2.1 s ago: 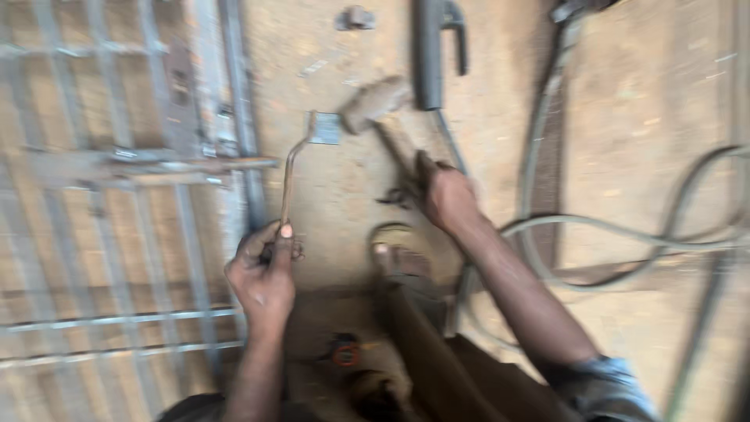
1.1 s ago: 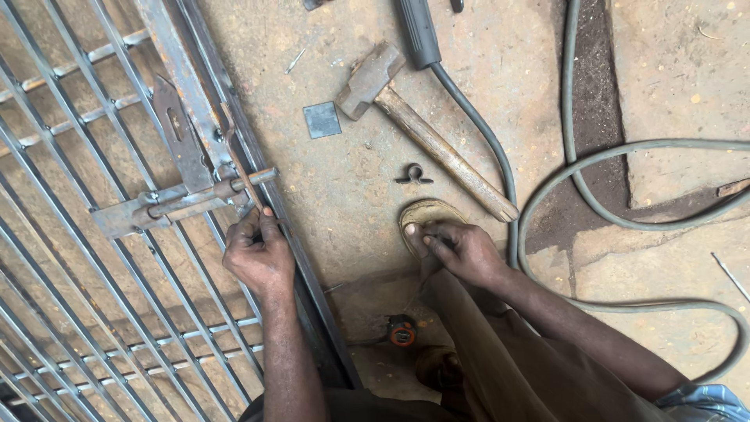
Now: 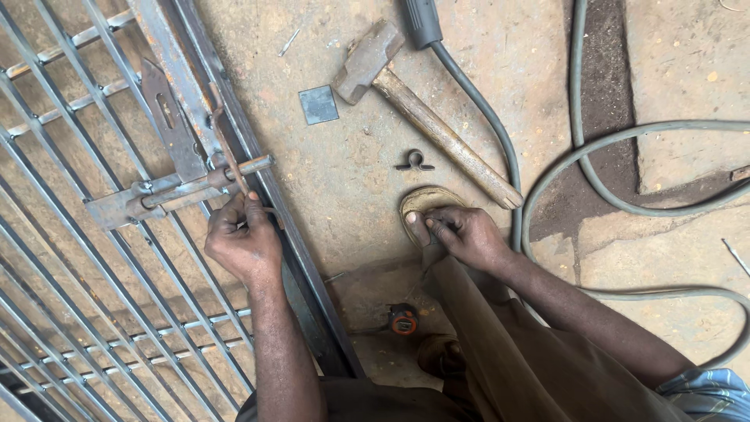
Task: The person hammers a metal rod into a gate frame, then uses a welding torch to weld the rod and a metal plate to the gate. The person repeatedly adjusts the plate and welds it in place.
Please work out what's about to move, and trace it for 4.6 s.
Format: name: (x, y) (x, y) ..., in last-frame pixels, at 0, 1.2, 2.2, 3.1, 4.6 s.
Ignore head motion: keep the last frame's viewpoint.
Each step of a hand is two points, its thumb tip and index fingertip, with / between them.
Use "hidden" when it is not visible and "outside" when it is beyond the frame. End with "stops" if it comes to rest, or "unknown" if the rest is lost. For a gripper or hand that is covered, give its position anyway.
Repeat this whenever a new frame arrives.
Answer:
right hand: (432, 225)/(429, 219) (427, 220)/(425, 211) (298, 244)/(291, 223) (265, 120)/(232, 53) (328, 107)/(321, 94)

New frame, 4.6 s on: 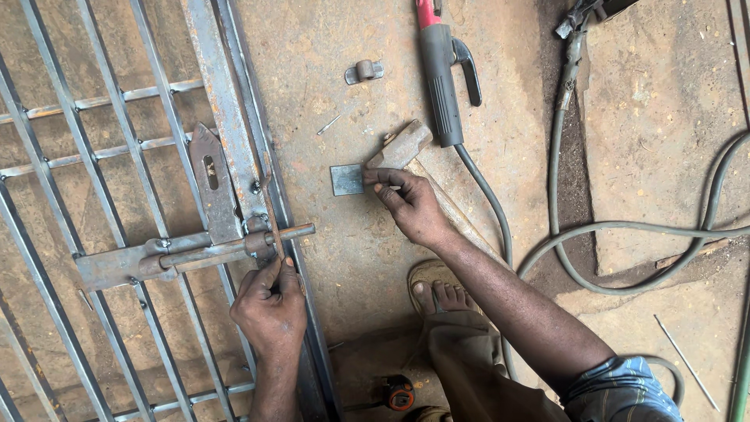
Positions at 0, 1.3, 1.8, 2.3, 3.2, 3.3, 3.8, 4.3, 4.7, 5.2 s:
bent metal rod: (274, 229) (376, 247) (385, 251) (377, 249) (264, 233) (265, 234) (265, 235) (267, 230) (269, 232) (266, 226)
wooden-handled hammer: (436, 193) (459, 241) (458, 239) (446, 199) (420, 180) stops
left hand: (286, 265)/(278, 258) (361, 283)/(361, 274) (370, 288)/(371, 281) (370, 287)/(366, 276) (273, 273)/(270, 270) (274, 273)/(271, 270) (277, 271)/(270, 267) stops
right hand: (373, 188)/(364, 176) (459, 262)/(463, 231) (461, 260)/(460, 220) (444, 222)/(447, 184) (327, 295)/(321, 283) (315, 309)/(309, 284) (308, 335)/(302, 291) (308, 337)/(304, 289) stops

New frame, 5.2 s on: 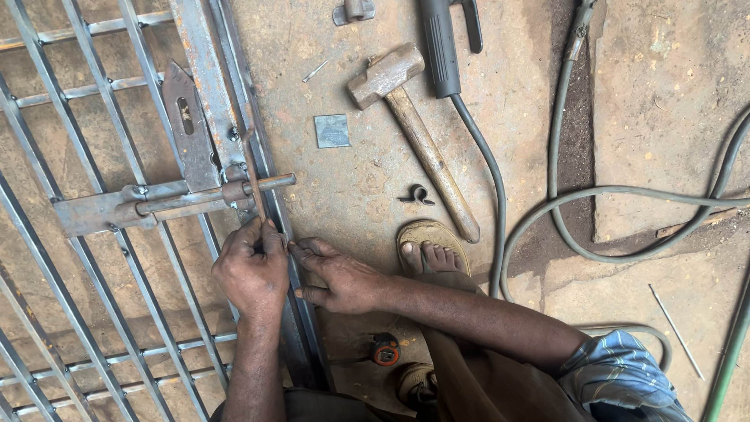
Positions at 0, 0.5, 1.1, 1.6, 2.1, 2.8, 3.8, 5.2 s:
bent metal rod: (254, 184) (257, 186) (257, 185) (257, 187) (253, 187) (254, 186) (244, 180) (239, 180)
red and black welding electrode holder: (439, 33) (439, 33) (439, 33) (439, 33) (439, 33) outside (668, 214) (446, 241)
left hand: (268, 225)/(258, 221) (270, 226)/(262, 222) (270, 223)/(262, 219) (270, 227)/(261, 224) (267, 222)/(258, 220) (266, 223)/(259, 218) (258, 216)/(252, 217) (254, 218)/(246, 217)
right hand: (297, 300)/(293, 247) (298, 301)/(294, 247) (301, 302)/(296, 247) (304, 305)/(297, 252) (300, 298)/(291, 241) (424, 70)/(459, 35) (682, 224)/(606, 186) (411, 316)/(432, 221)

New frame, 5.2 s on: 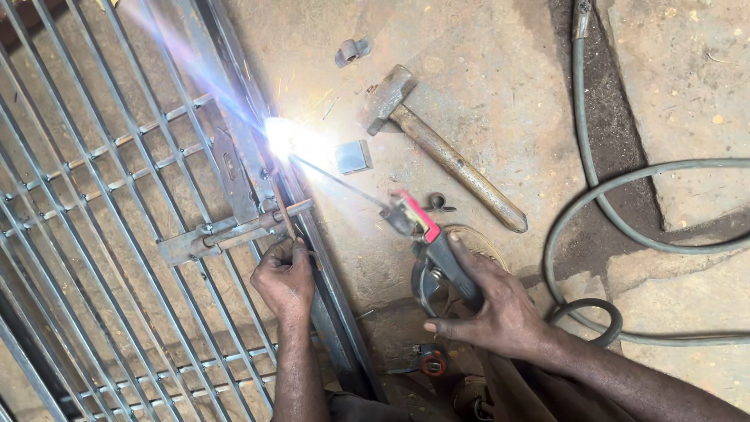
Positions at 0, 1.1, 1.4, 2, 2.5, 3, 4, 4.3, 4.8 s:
bent metal rod: (282, 211) (280, 210) (283, 211) (284, 212) (278, 213) (262, 208) (273, 222) stops
red and black welding electrode holder: (441, 252) (455, 244) (458, 244) (456, 245) (475, 238) (623, 276) (550, 337) stops
left hand: (297, 242)/(292, 241) (295, 243)/(291, 244) (299, 243)/(292, 244) (300, 245)/(293, 244) (296, 246)/(292, 247) (293, 232)/(295, 236) (309, 234)/(304, 236) stops
right hand: (435, 331)/(453, 233) (446, 306)/(475, 222) (449, 304)/(475, 221) (450, 302)/(475, 221) (462, 304)/(498, 216) (606, 358)/(657, 237) (591, 375)/(533, 336) (584, 378)/(523, 343) (588, 375)/(526, 340)

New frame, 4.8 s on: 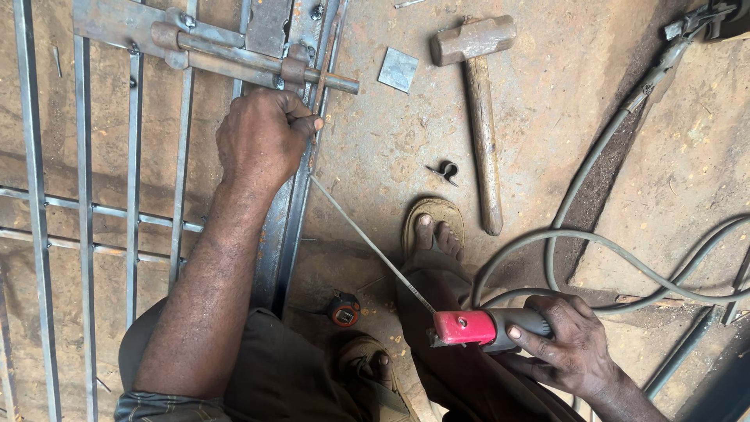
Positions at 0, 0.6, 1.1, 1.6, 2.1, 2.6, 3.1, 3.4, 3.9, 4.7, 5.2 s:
bent metal rod: (322, 77) (327, 78) (328, 75) (324, 71) (324, 93) (336, 58) stops
red and black welding electrode holder: (498, 328) (496, 324) (491, 326) (522, 315) (685, 295) (690, 364) (486, 306) (427, 297) (397, 279) stops
left hand: (317, 122)/(306, 126) (317, 123)/(301, 129) (316, 124)/(282, 120) (318, 123)/(285, 119) (311, 142)/(280, 140) (193, 198)/(153, 176) (211, 227)/(94, 171) (168, 234)/(27, 157) (155, 251)/(14, 175) (157, 253)/(17, 179) (158, 255)/(17, 181)
right hand: (507, 366)/(507, 328) (511, 367)/(505, 324) (512, 352)/(501, 326) (506, 357)/(550, 310) (689, 356)/(652, 282) (623, 386)/(712, 338) (488, 330)/(483, 290) (413, 331)/(441, 276) (383, 311)/(406, 258) stops

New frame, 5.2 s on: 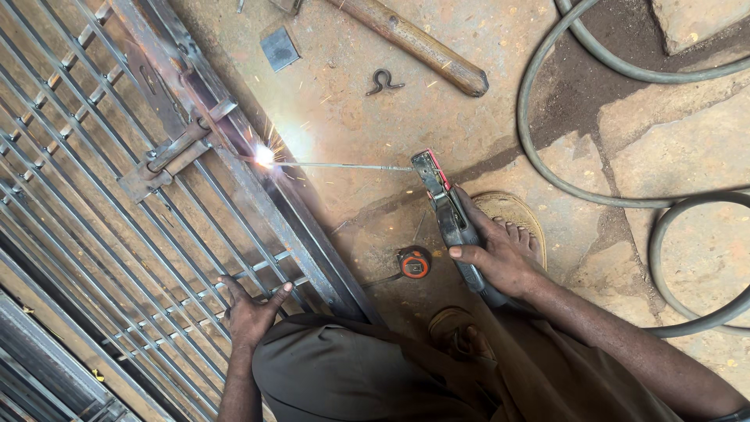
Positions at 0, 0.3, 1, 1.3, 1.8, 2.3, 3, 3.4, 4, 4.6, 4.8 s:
red and black welding electrode holder: (454, 220) (452, 219) (459, 209) (457, 200) (459, 196) (460, 198) (439, 126) (381, 113) stops
left hand: (291, 288)/(218, 280) (293, 288)/(218, 280) (293, 287)/(219, 277) (292, 287)/(220, 279) (291, 286)/(217, 276) (294, 287)/(218, 276) (286, 279)/(209, 274) (295, 287)/(223, 280) (295, 288)/(224, 285) (298, 293)/(227, 289) (299, 294)/(229, 290)
right hand: (447, 257)/(459, 195) (449, 252)/(458, 193) (461, 236)/(462, 181) (457, 238)/(460, 169) (459, 234)/(463, 164) (463, 234)/(459, 164) (430, 179)/(452, 94) (368, 165)/(396, 76) (369, 168)/(394, 86) stops

